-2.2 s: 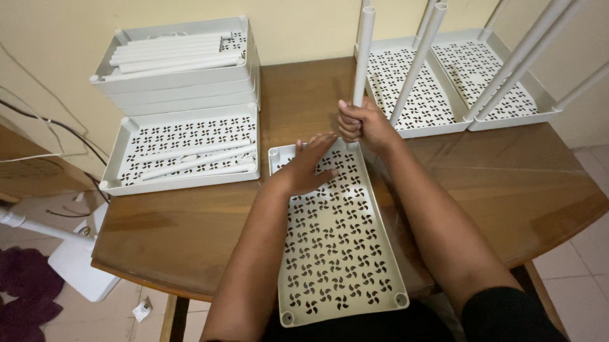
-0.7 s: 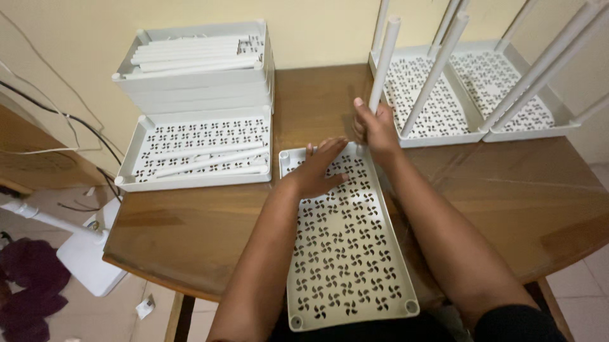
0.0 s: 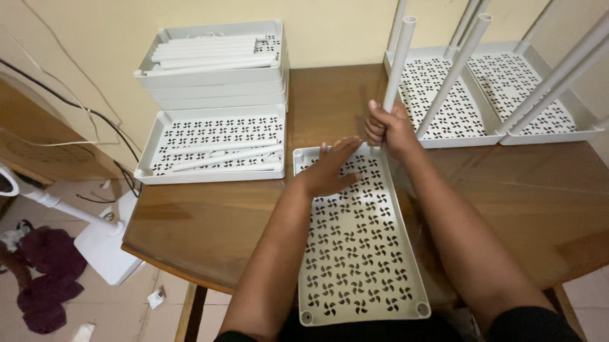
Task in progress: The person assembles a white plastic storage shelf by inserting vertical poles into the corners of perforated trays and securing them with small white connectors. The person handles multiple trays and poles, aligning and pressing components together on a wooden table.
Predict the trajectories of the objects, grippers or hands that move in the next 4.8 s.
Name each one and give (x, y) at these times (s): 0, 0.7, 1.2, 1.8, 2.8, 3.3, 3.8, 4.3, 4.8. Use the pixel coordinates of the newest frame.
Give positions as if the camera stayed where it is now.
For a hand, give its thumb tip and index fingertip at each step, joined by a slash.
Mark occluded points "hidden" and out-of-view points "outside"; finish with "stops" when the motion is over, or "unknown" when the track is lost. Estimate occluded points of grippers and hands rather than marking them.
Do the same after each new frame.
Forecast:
white perforated plastic tray: (356, 234) (351, 237) (351, 234) (354, 236) (352, 234) (353, 234) (356, 236) (355, 205) (349, 181)
white plastic pole: (392, 85) (396, 87) (419, 73) (318, 97) (222, 145) (222, 150) (224, 139) stops
left hand: (359, 180)/(359, 142) (356, 179)/(357, 141) (361, 169)/(359, 137) (319, 114)/(320, 97) (231, 154)/(242, 141) (259, 155)/(261, 140) (320, 176)/(331, 163) (325, 178)/(329, 170) (335, 192)/(330, 178)
right hand: (374, 98)/(385, 121) (375, 98)/(371, 119) (381, 95)/(382, 104) (331, 144)/(325, 123) (328, 158)/(325, 158) (331, 161)/(327, 160) (338, 143)/(339, 143) (344, 157)/(344, 140) (343, 162)/(346, 151)

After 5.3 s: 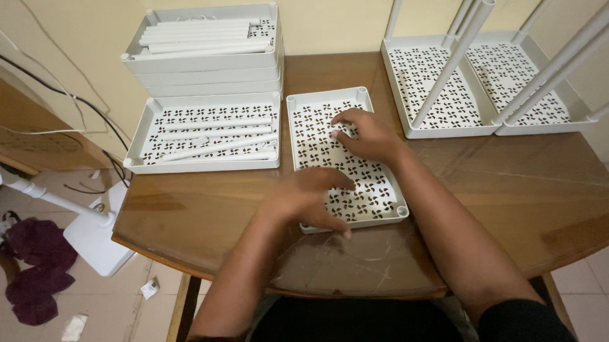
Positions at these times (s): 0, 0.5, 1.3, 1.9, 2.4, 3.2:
white perforated plastic tray: (342, 157) (331, 121) (316, 101) (314, 95) stops
left hand: (343, 238)/(349, 190) (325, 186)/(330, 170) (298, 148)/(286, 123) (284, 138)/(270, 126) (285, 139)/(273, 127) (292, 144)/(286, 129)
right hand: (333, 137)/(334, 123) (323, 158)/(324, 151) (321, 159)/(316, 144) (304, 155)/(300, 145) (302, 153)/(300, 144) (309, 148)/(297, 138)

